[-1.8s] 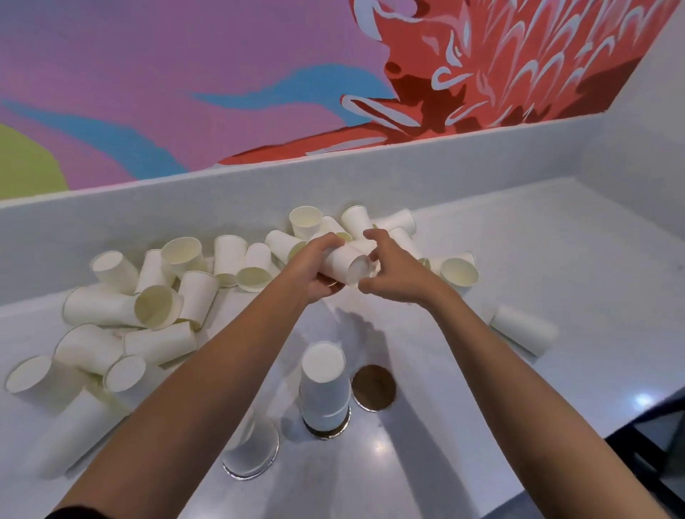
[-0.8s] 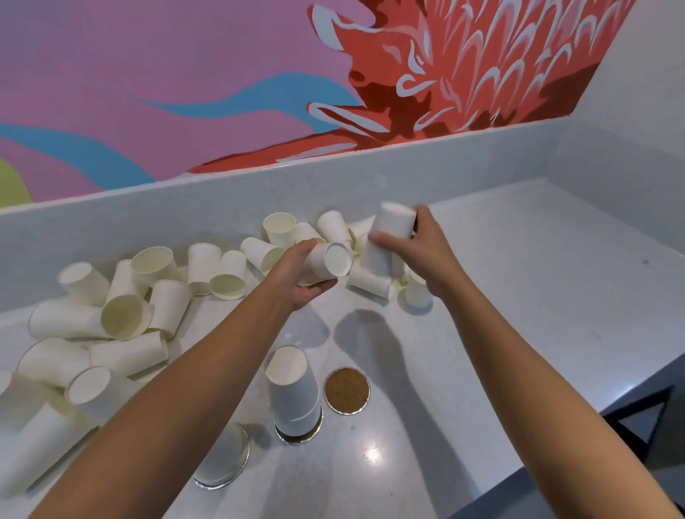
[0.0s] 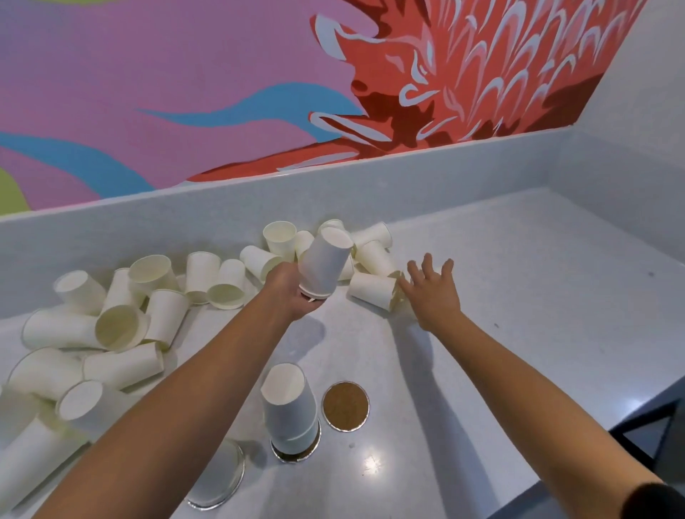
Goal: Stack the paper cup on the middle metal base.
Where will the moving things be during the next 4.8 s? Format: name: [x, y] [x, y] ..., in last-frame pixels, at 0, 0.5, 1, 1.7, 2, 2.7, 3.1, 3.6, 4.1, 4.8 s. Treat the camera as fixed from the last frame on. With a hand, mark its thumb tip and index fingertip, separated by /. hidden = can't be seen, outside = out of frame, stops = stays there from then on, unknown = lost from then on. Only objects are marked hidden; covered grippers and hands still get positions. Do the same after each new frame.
white paper cup stack: [323, 264] [316, 269] [316, 266] [325, 266] [318, 266] [315, 276] [309, 260] [311, 262] [303, 272] [297, 261]
white paper cup: [435, 289] [444, 283] [456, 283] [463, 286] [384, 194] [328, 240] hidden hidden hidden hidden
white paper cup: [418, 270] [418, 270] [418, 270] [418, 270] [418, 270] [418, 270] [410, 284] [385, 201] [307, 217] hidden
left hand: [307, 271]/[313, 265] [301, 276]/[306, 270] [305, 271]/[307, 266] [312, 273]/[313, 271] [304, 276]/[308, 272] [308, 256]/[318, 254] [298, 261]/[300, 254] [298, 263]/[302, 253] [288, 254]/[297, 252] [290, 263]/[297, 255]
right hand: [420, 316]/[404, 273] [425, 302]/[409, 268] [443, 286]/[440, 260] [450, 291]/[448, 274] [373, 184]/[402, 171] [317, 232]/[335, 205] [414, 291]/[413, 261] [366, 210]/[394, 187] [285, 227]/[318, 176] [357, 287]/[360, 268]

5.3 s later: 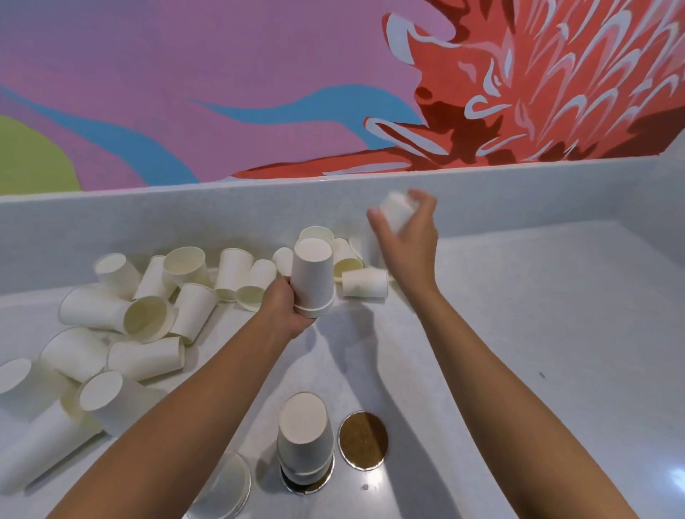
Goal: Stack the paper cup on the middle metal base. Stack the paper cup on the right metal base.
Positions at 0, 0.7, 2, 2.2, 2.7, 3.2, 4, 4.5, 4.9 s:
white paper cup stack: [312, 277] [305, 276] [314, 268] [345, 301] [366, 407] [366, 423] [372, 416] stops
white paper cup: [365, 282] [351, 284] hidden hidden hidden hidden hidden hidden hidden
white paper cup: [415, 282] [415, 282] [415, 282] [415, 282] [415, 282] [415, 282] [415, 282] [410, 277] [394, 288]
left hand: [302, 283]/[311, 274] [293, 286]/[304, 275] [290, 263]/[319, 280] [330, 262]/[338, 296] [367, 391]/[376, 362] [363, 411]/[373, 387] [354, 352]/[349, 338] [301, 307]/[297, 310] [302, 316]/[293, 308]
right hand: [369, 207]/[409, 187] [345, 258]/[350, 238] [285, 299]/[312, 248] [318, 335]/[342, 277] [350, 436]/[363, 367] [355, 459]/[365, 389] [405, 365]/[413, 324] [404, 293]/[432, 265] [385, 301]/[416, 288]

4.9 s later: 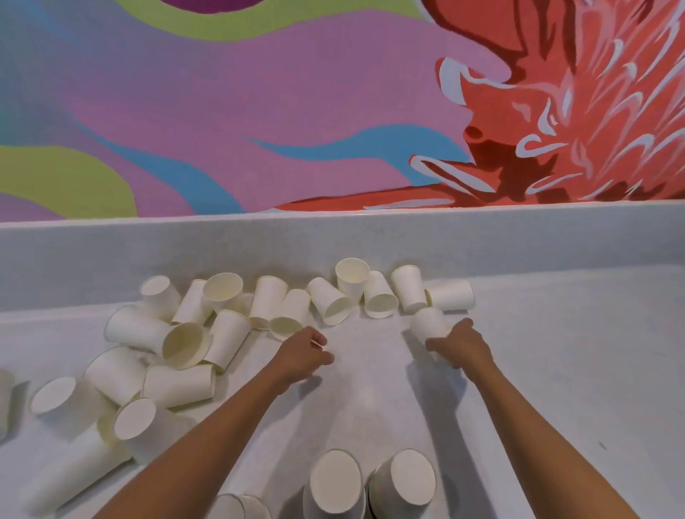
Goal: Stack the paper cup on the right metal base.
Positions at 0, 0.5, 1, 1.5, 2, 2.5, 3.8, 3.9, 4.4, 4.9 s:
white paper cup: [431, 330] [339, 337] [292, 316] [296, 311] [269, 284] [265, 300] [268, 305] [271, 304] [303, 301] [300, 298]
white paper cup: [352, 276] [352, 276] [349, 274] [359, 269] [342, 295] [321, 297] hidden hidden hidden hidden
white paper cup: [329, 300] [329, 300] [329, 300] [329, 300] hidden hidden [335, 281] [333, 278] [331, 288] hidden
left hand: [334, 355]/[326, 345] [353, 375]/[344, 332] [317, 342]/[296, 313] [323, 334]/[308, 306] [303, 278]/[283, 279] [290, 288]/[261, 289] [261, 292]/[258, 303] [264, 292]/[262, 302] [291, 290]/[288, 297] [288, 289]/[283, 296]
right hand: [422, 345]/[456, 332] [328, 341]/[336, 318] [360, 288]/[352, 275] [354, 244]/[366, 240] [369, 273]/[366, 283] [347, 300]/[337, 299] [357, 277]/[365, 260] [360, 269]/[360, 252] [333, 287]/[327, 277] [364, 291]/[385, 281]

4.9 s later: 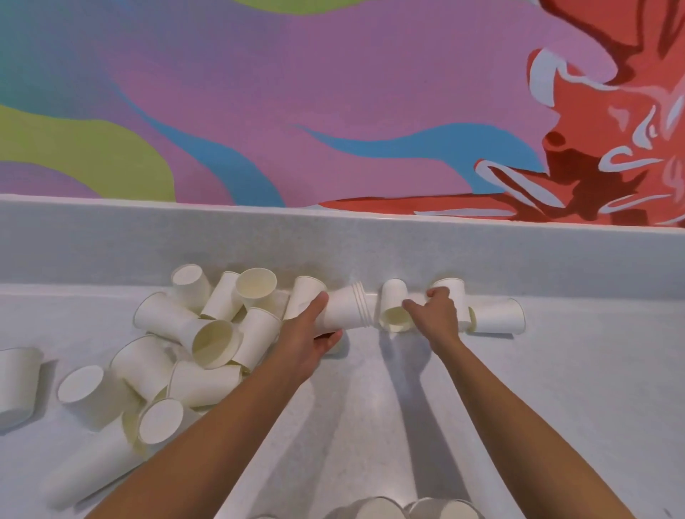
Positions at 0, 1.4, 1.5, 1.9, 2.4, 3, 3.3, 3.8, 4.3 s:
white paper cup: [340, 307] [312, 311] [310, 310] [312, 313] [326, 312] [312, 299] [300, 295] [304, 302] [343, 315]
white paper cup: [334, 355] [334, 355] [334, 355] [354, 325] [369, 306] hidden hidden hidden hidden
white paper cup: [304, 295] [304, 295] [304, 295] [304, 295] [304, 295] [314, 316] [317, 324] [363, 287] hidden
left hand: [328, 296]/[319, 300] [291, 300]/[293, 308] [289, 300]/[291, 308] [290, 301]/[290, 310] [306, 302]/[306, 310] [285, 294]/[297, 305] [272, 288]/[283, 303] [281, 292]/[283, 303] [328, 305]/[327, 312]
right hand: [405, 303]/[428, 294] [377, 318]/[370, 344] [355, 332]/[348, 361] [360, 320]/[365, 324] [395, 293]/[389, 303] [364, 321]/[348, 299] [339, 314]/[321, 284] [372, 300]/[364, 263] [378, 349]/[358, 265]

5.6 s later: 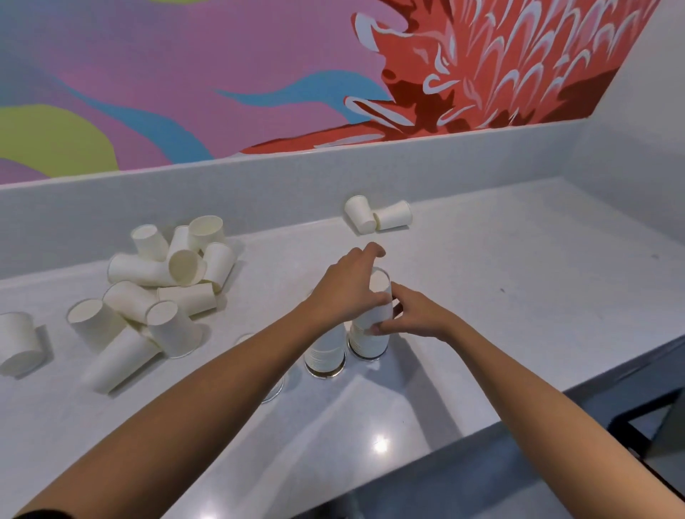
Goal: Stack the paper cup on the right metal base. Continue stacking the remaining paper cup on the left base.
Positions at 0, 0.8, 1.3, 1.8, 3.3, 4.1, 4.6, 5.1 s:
white paper cup: [360, 213] [360, 213] [360, 213] [349, 211] [292, 243] [253, 244] [250, 226] [287, 216]
white paper cup: [393, 216] [393, 216] [393, 216] [393, 216] [363, 239] [266, 211] hidden hidden
left hand: [393, 294]/[384, 252] [369, 249]/[357, 253] [299, 248]/[292, 249] [293, 273]/[285, 254] [307, 254]/[279, 242] [273, 257]/[253, 239] [239, 253]/[225, 225] [228, 232]/[206, 210]
right hand: [371, 328]/[370, 297] [394, 300]/[391, 285] [364, 231]/[368, 218] [347, 221]/[362, 192] [377, 214]/[391, 205] [269, 183]/[269, 157] [255, 208]/[257, 209] [300, 203]/[296, 207]

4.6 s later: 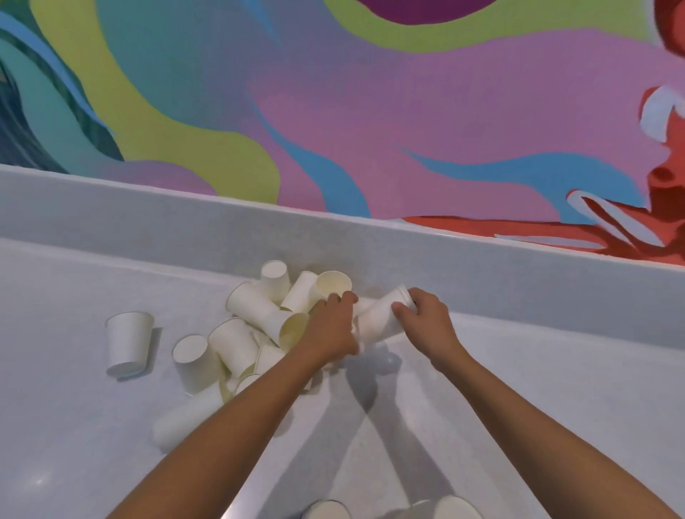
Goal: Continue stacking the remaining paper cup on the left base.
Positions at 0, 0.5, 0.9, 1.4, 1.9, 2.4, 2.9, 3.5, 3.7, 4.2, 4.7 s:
white paper cup: [382, 316] [428, 312] [412, 282] hidden hidden hidden hidden hidden hidden hidden hidden
white paper cup: [333, 285] [347, 286] [395, 318] [411, 337] [410, 354] [399, 366] [436, 396] [436, 396] [436, 397] [433, 383] [419, 368]
white paper cup: [291, 330] [291, 330] [291, 330] [291, 330] [298, 329] [306, 329] [411, 327] [450, 342] [446, 363] hidden hidden
left hand: [357, 341]/[354, 298] [353, 298]/[340, 265] [407, 336]/[392, 280] [422, 376]/[397, 318] [323, 321]/[332, 293] [287, 308]/[292, 306] [397, 299]/[394, 292] [438, 306]/[434, 306] [435, 335]/[432, 333] [404, 366]/[410, 360] [365, 389]/[392, 382]
right hand: [398, 300]/[398, 297] [453, 305]/[444, 306] [428, 276]/[427, 268] [418, 346]/[414, 347] [400, 368]/[409, 371] [396, 371]/[396, 358] [402, 361]/[411, 303] [438, 366]/[444, 321] [442, 398]/[438, 345] [430, 417]/[425, 368] [424, 355]/[417, 331]

